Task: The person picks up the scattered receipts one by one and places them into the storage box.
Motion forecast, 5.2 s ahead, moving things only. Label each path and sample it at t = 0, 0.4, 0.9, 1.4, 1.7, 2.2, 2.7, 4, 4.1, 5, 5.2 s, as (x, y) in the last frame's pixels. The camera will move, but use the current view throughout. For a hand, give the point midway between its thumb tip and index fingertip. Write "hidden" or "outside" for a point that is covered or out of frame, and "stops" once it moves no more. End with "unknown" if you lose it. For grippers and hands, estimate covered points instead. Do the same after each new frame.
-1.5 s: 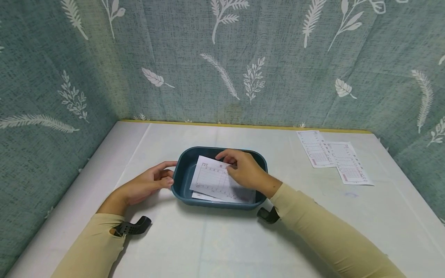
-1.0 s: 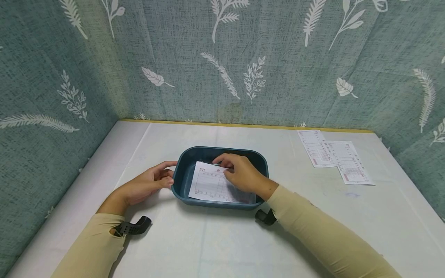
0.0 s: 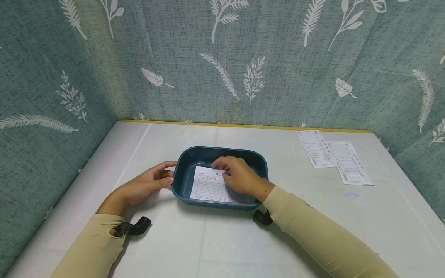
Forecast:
right hand: (212, 170) (212, 170) (213, 172) (213, 173) (213, 175) (213, 178) (214, 167) (250, 163) (253, 163) (282, 157) (286, 156)

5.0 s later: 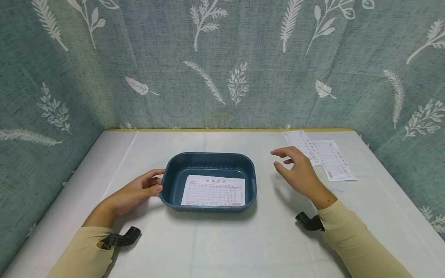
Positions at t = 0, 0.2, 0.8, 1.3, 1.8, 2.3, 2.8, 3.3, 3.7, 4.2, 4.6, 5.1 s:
white printed paper receipt: (333, 160) (333, 160) (333, 160) (333, 160) (333, 160) (333, 160) (333, 160) (333, 160) (335, 154) (335, 154) (334, 153) (329, 151)
right hand: (267, 158) (271, 157) (285, 154) (295, 152) (304, 151) (310, 152) (315, 155) (319, 157) (322, 160) stops

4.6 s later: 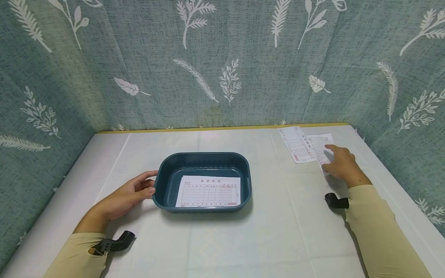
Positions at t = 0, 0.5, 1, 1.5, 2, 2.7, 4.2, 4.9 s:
white printed paper receipt: (323, 152) (318, 150) (313, 154) (306, 151) (301, 147) (294, 144) (284, 141) (274, 143)
right hand: (318, 156) (319, 155) (322, 150) (317, 149) (315, 146) (310, 143) (299, 140) (291, 141)

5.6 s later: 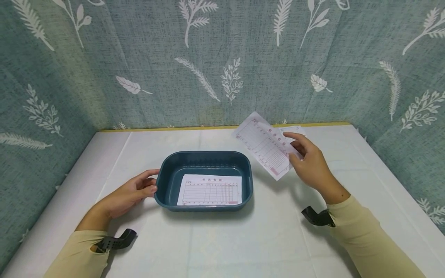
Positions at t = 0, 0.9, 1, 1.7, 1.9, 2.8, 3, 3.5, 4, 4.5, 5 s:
white printed paper receipt: (267, 146) (249, 159) (248, 160) (238, 168) (231, 170) (214, 171) (210, 172) (202, 174) (202, 176) (206, 177) (206, 179)
right hand: (281, 144) (264, 155) (263, 156) (254, 163) (248, 164) (229, 162) (225, 162) (217, 163) (214, 165) (213, 167) (213, 171)

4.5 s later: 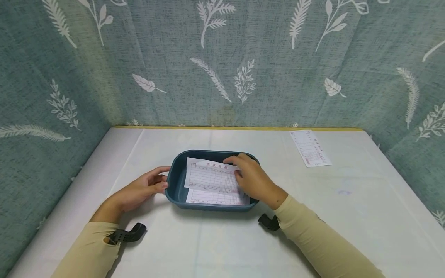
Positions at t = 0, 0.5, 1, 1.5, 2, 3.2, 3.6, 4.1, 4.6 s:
right hand: (224, 167) (224, 171) (224, 174) (223, 177) (222, 179) (221, 171) (233, 169) (250, 167) (260, 160)

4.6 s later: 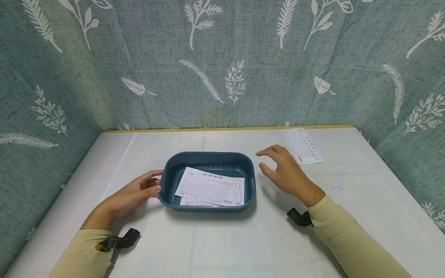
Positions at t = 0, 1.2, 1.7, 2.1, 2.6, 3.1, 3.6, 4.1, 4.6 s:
white printed paper receipt: (302, 145) (302, 145) (302, 145) (302, 145) (302, 145) (302, 145) (302, 145) (302, 145) (309, 133)
right hand: (252, 160) (271, 151) (277, 150) (280, 149) (285, 149) (291, 150) (294, 151) (296, 152) (299, 154)

